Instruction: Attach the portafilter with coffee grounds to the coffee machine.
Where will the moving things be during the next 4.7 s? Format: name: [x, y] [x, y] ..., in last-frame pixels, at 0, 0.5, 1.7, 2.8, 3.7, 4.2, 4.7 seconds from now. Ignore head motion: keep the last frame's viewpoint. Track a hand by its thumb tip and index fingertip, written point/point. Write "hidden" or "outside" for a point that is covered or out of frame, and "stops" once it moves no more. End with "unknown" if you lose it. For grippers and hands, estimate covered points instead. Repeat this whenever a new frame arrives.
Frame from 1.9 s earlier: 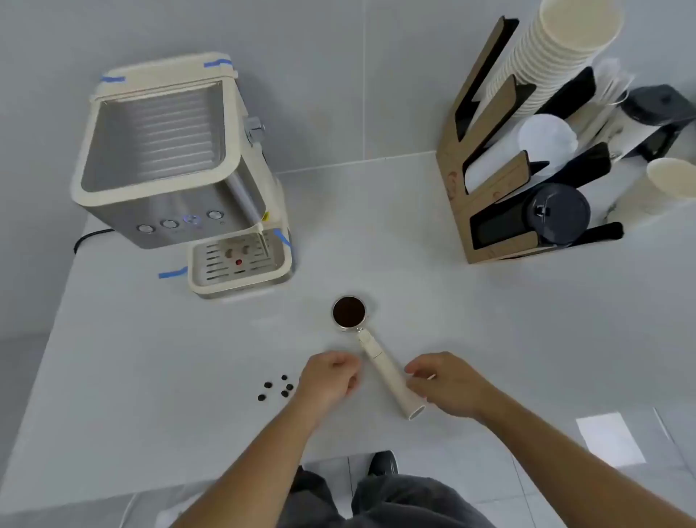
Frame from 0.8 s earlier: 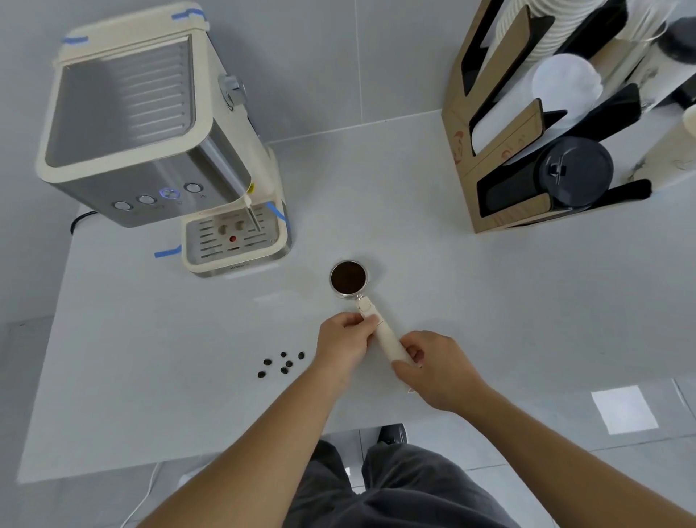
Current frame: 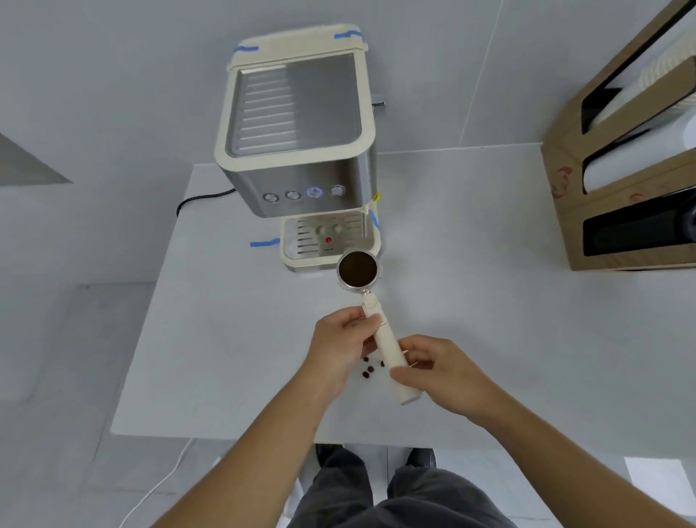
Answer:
cream-handled portafilter with coffee grounds: [378, 323] [331, 323] [308, 285] [303, 256] [273, 238] [265, 236] [256, 233]
left hand: [380, 318]/[383, 312] [331, 316]/[336, 311] [233, 145]/[242, 134] [320, 127]/[328, 87] stops
right hand: [391, 369]/[386, 352] [333, 377]/[328, 353] [298, 330]/[297, 314] [295, 290]/[292, 276] [244, 260]/[254, 238] [237, 251]/[249, 234] [225, 242]/[243, 229]

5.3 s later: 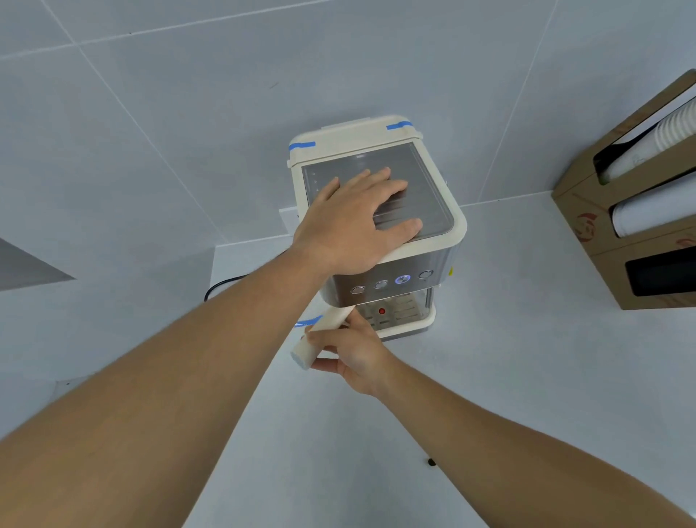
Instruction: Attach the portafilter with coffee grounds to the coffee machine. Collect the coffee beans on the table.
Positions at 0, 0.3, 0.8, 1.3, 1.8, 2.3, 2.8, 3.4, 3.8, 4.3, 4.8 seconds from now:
cream-handled portafilter with coffee grounds: [332, 322] [366, 327] [386, 327] [396, 326] stops
dark coffee bean: [471, 440] [471, 440] [471, 440] [471, 440] [471, 440] [471, 440] [471, 440] [471, 440] [471, 440] [473, 444] [458, 481]
left hand: [418, 218]/[405, 178] [418, 218]/[405, 178] [416, 218]/[407, 176] [412, 220]/[410, 179] [411, 219]/[408, 180] [410, 218]/[404, 183] [402, 271]/[419, 264] [374, 467]/[391, 465] [388, 499]/[403, 494] [417, 501]/[430, 500] [411, 487]/[442, 485]
right hand: [305, 339]/[314, 315] [345, 359]/[343, 333] [365, 356]/[366, 332] [383, 360]/[374, 332] [377, 355]/[372, 333] [394, 351]/[384, 332] [439, 350]/[429, 344] [480, 404]/[473, 404] [493, 442]/[481, 432] [479, 443]/[477, 447] [465, 482]/[469, 488]

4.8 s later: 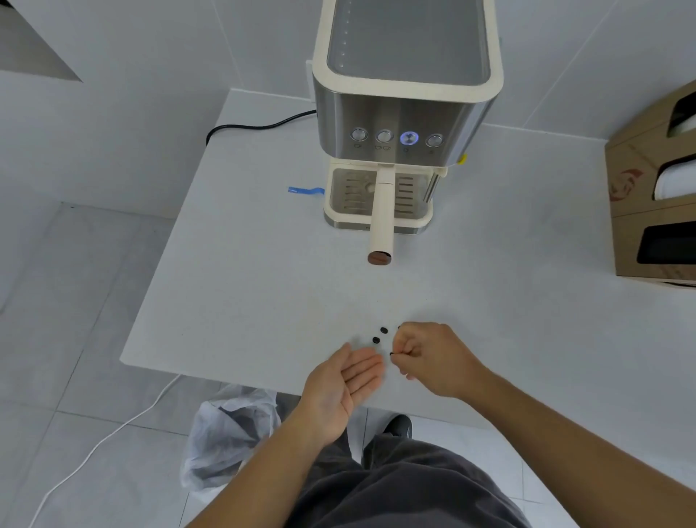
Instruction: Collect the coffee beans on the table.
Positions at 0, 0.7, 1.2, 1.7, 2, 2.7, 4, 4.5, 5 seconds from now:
dark coffee bean: [391, 354] [355, 370] [346, 374] [356, 367] [362, 363] [346, 368] [362, 366] [352, 365] [348, 366]
dark coffee bean: [399, 327] [399, 327] [400, 329] [381, 347] [362, 355] [347, 363] [363, 362] [355, 364] [351, 364]
dark coffee bean: [404, 339] [404, 339] [404, 339] [404, 339] [404, 339] [404, 339] [364, 354] [354, 360] [349, 360]
left hand: [349, 348]/[376, 356] [345, 347]/[373, 353] [333, 349]/[362, 356] [338, 338]/[372, 350] [345, 335]/[383, 345] [329, 339]/[362, 350] [345, 333]/[381, 344] [336, 336]/[371, 347] [332, 336]/[365, 347]
right hand: [398, 357]/[399, 360] [414, 343]/[409, 343] [408, 328]/[403, 334] [386, 346]/[381, 346] [376, 356]/[361, 351] [413, 344]/[406, 337] [372, 356]/[351, 348] [410, 345]/[404, 338] [400, 346]/[398, 348]

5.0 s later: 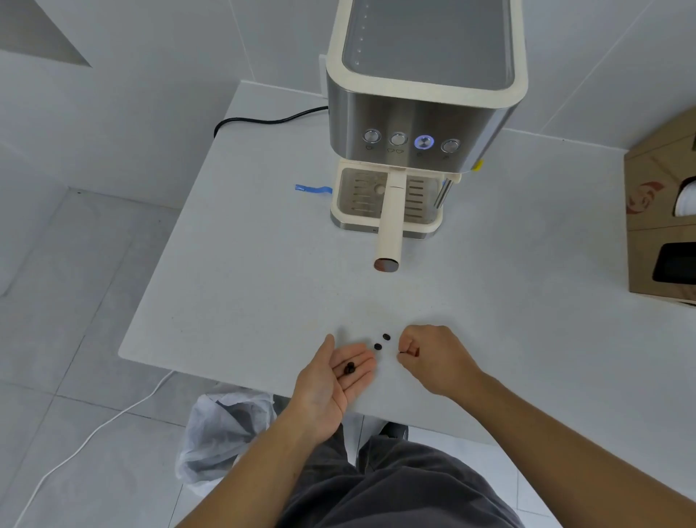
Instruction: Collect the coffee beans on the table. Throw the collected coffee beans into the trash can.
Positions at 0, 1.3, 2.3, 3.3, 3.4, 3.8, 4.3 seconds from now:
dark coffee bean: [348, 371] [338, 374] [329, 367] [299, 376] [294, 379] [282, 393] outside
dark coffee bean: [351, 369] [342, 371] [332, 365] [302, 374] [298, 377] [286, 390] [200, 523]
dark coffee bean: [350, 366] [340, 368] [331, 361] [301, 371] [296, 374] [283, 387] [195, 521]
dark coffee bean: [400, 353] [344, 363] [334, 359] [304, 368] [300, 370] [287, 383] [198, 514]
dark coffee bean: [386, 336] [386, 336] [335, 355] [305, 364] [301, 367] [288, 380] [199, 510]
dark coffee bean: [377, 346] [377, 346] [377, 346] [378, 347] [376, 346] [371, 354] [294, 412]
left hand: [334, 340]/[367, 353] [324, 343]/[357, 357] [314, 334]/[350, 348] [285, 342]/[321, 355] [282, 344]/[317, 358] [269, 361]/[305, 370] [167, 505]/[209, 487]
right hand: [402, 353]/[401, 355] [389, 333]/[386, 337] [392, 337]/[385, 331] [382, 349]/[378, 353] [382, 349]/[377, 351] [375, 359]/[370, 359] [300, 418]/[294, 422]

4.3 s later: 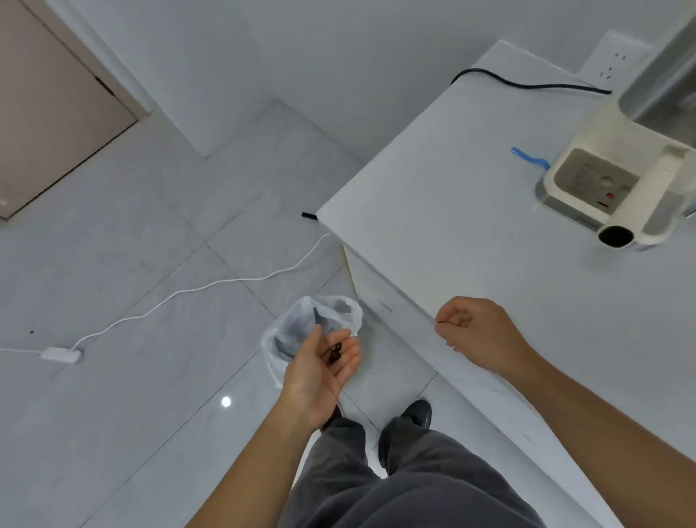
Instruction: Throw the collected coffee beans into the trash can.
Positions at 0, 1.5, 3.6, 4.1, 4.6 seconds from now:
dark coffee bean: [333, 357] [259, 352] hidden hidden hidden
dark coffee bean: [336, 355] [260, 352] hidden hidden hidden
dark coffee bean: [334, 352] [259, 350] hidden hidden hidden
dark coffee bean: [337, 348] [261, 348] hidden hidden hidden
dark coffee bean: [338, 346] [262, 346] hidden hidden hidden
dark coffee bean: [437, 322] [309, 334] hidden hidden hidden
left hand: [321, 328]/[350, 336] [263, 342]/[270, 341] [313, 351]/[316, 349] unknown
right hand: [440, 330]/[436, 329] [314, 337]/[309, 335] [330, 343]/[334, 348] [329, 343]/[332, 346] [318, 340]/[317, 343]

